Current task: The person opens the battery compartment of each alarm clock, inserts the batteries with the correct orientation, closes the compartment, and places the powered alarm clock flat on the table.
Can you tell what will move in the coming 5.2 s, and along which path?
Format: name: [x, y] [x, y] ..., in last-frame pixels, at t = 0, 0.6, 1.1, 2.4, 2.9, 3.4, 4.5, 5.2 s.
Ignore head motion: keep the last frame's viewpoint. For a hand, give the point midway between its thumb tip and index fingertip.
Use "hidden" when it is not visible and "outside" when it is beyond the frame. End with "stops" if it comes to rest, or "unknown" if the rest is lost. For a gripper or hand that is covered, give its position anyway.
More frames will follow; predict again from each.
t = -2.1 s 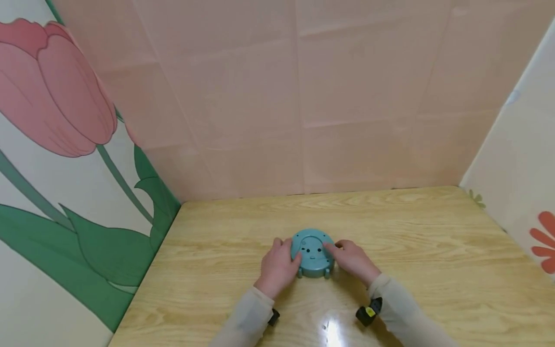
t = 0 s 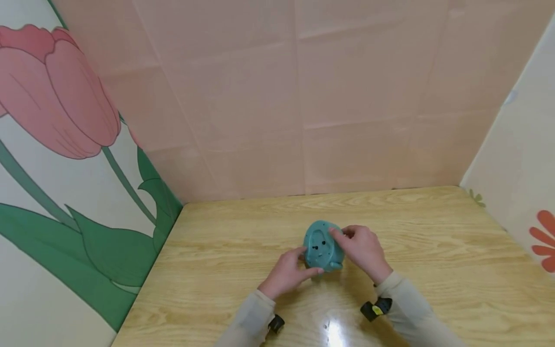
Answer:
teal round alarm clock: [323, 246] [323, 246] [317, 247] [309, 244] [310, 245] [310, 245] [313, 238] [312, 240]
left hand: [327, 259] [331, 246] [332, 248] [319, 245] [315, 239] [318, 241] [306, 241] [304, 240]
right hand: [345, 233] [339, 234] [333, 236] [334, 235] [330, 235] [331, 236] [340, 234] [340, 239]

